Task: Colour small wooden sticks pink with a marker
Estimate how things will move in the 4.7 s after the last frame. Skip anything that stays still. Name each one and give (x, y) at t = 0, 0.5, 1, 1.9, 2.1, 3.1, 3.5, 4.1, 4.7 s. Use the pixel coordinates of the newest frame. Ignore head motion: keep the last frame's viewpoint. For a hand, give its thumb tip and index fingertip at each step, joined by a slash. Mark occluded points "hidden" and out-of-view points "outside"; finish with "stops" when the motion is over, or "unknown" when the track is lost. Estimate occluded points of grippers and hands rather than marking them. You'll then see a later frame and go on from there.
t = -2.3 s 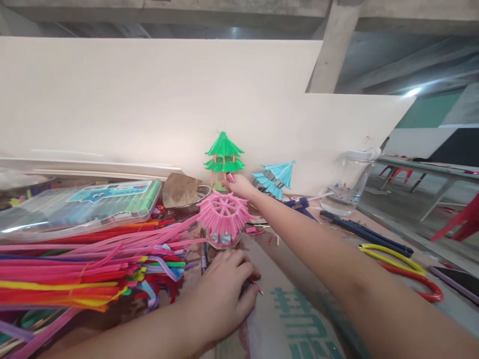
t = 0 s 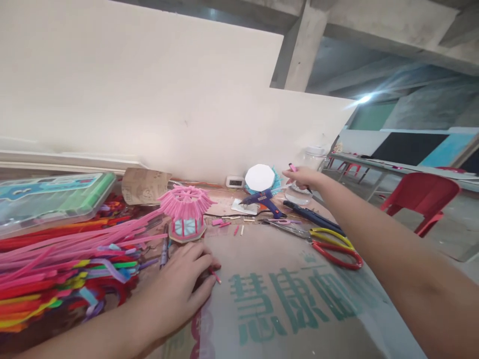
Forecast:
blue-roofed model pavilion: (263, 181) (258, 179) (231, 159) (205, 172) stops
pink marker: (295, 172) (277, 173) (234, 160) (259, 191) (283, 232) (255, 268) (256, 273) (256, 269) (257, 274)
small wooden stick coloured pink: (216, 277) (216, 278) (217, 279) (216, 280) (218, 279) (222, 293) stops
left hand: (210, 275)/(219, 272) (208, 276)/(219, 274) (210, 279)/(220, 276) (204, 272)/(211, 275) (209, 272)/(215, 277) (219, 277)/(224, 285) stops
right hand: (278, 175)/(285, 178) (270, 182)/(275, 184) (239, 161)/(230, 155) (248, 187)/(244, 195) (260, 212)/(250, 242) (227, 273)/(238, 278) (227, 282)/(241, 285) (227, 278)/(241, 281) (226, 284)/(242, 286)

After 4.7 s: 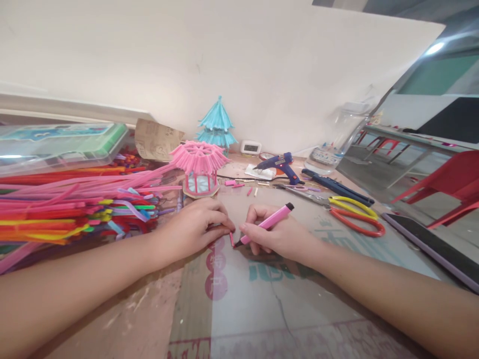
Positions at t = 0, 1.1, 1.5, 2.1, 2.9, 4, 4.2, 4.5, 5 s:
pink marker: (266, 223) (270, 219) (270, 217) (267, 217) (271, 230) (266, 215) stops
right hand: (235, 229)/(250, 233) (240, 220)/(246, 229) (243, 216)/(253, 224) (242, 217)/(252, 227) (244, 230)/(234, 226) (241, 220)/(248, 229) (239, 220)/(247, 228) stops

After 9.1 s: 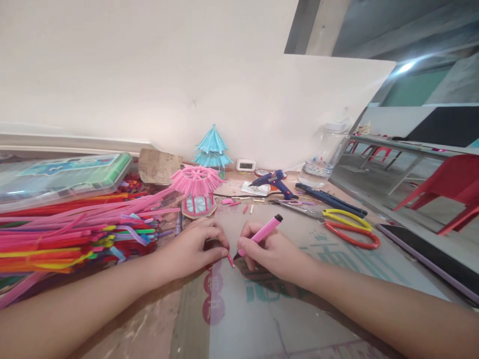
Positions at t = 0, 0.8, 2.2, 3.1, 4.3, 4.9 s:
pink marker: (260, 234) (260, 234) (261, 233) (261, 236) (314, 220) (292, 129)
right hand: (237, 244)/(243, 251) (235, 245)/(242, 251) (236, 245)/(244, 251) (236, 250)/(243, 255) (272, 208)/(260, 216) (282, 137)/(291, 138)

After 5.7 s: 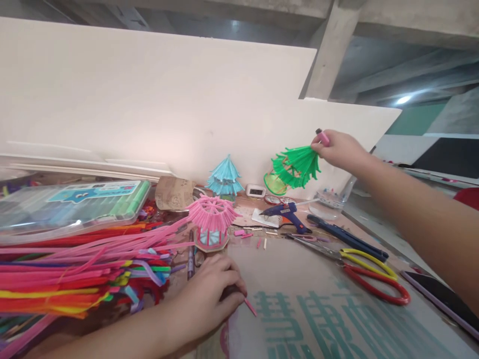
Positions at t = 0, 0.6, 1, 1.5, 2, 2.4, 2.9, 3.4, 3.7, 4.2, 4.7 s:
green-roofed model pavilion: (293, 169) (200, 133) (195, 149) (196, 169) (194, 175) (200, 171) stops
pink marker: (323, 138) (230, 85) (212, 113) (194, 139) (193, 149) (209, 130) (317, 278) (300, 284) (297, 288) stops
left hand: (239, 295)/(245, 299) (204, 261)/(214, 255) (177, 216)/(176, 221) unknown
right hand: (314, 147)/(310, 149) (224, 100)/(220, 100) (210, 121)/(209, 121) (191, 148)/(195, 144) (191, 156)/(195, 151) (201, 134)/(206, 142) (297, 272)/(283, 293) (270, 298)/(279, 296) (269, 303)/(278, 303) (270, 305)/(281, 306) (273, 300)/(283, 301)

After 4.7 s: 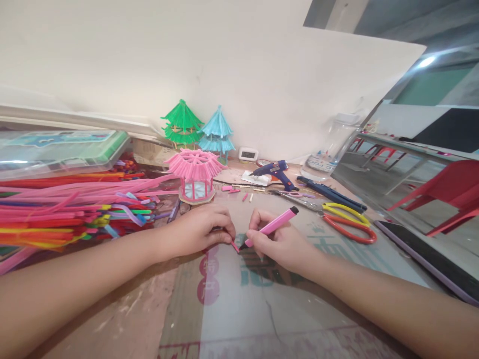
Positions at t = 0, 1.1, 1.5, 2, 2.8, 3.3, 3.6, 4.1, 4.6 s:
left hand: (232, 237)/(232, 243) (229, 238)/(230, 245) (228, 238)/(232, 243) (229, 236)/(231, 241) (227, 237)/(230, 242) (227, 237)/(229, 243) (227, 237)/(229, 243) (227, 237)/(229, 243) (227, 228)/(226, 237)
right hand: (245, 236)/(254, 237) (242, 237)/(250, 238) (245, 236)/(252, 235) (246, 231)/(252, 233) (242, 243)/(249, 245) (242, 242)/(248, 244) (241, 242)/(248, 243) (240, 243)/(247, 244) (248, 224)/(243, 227)

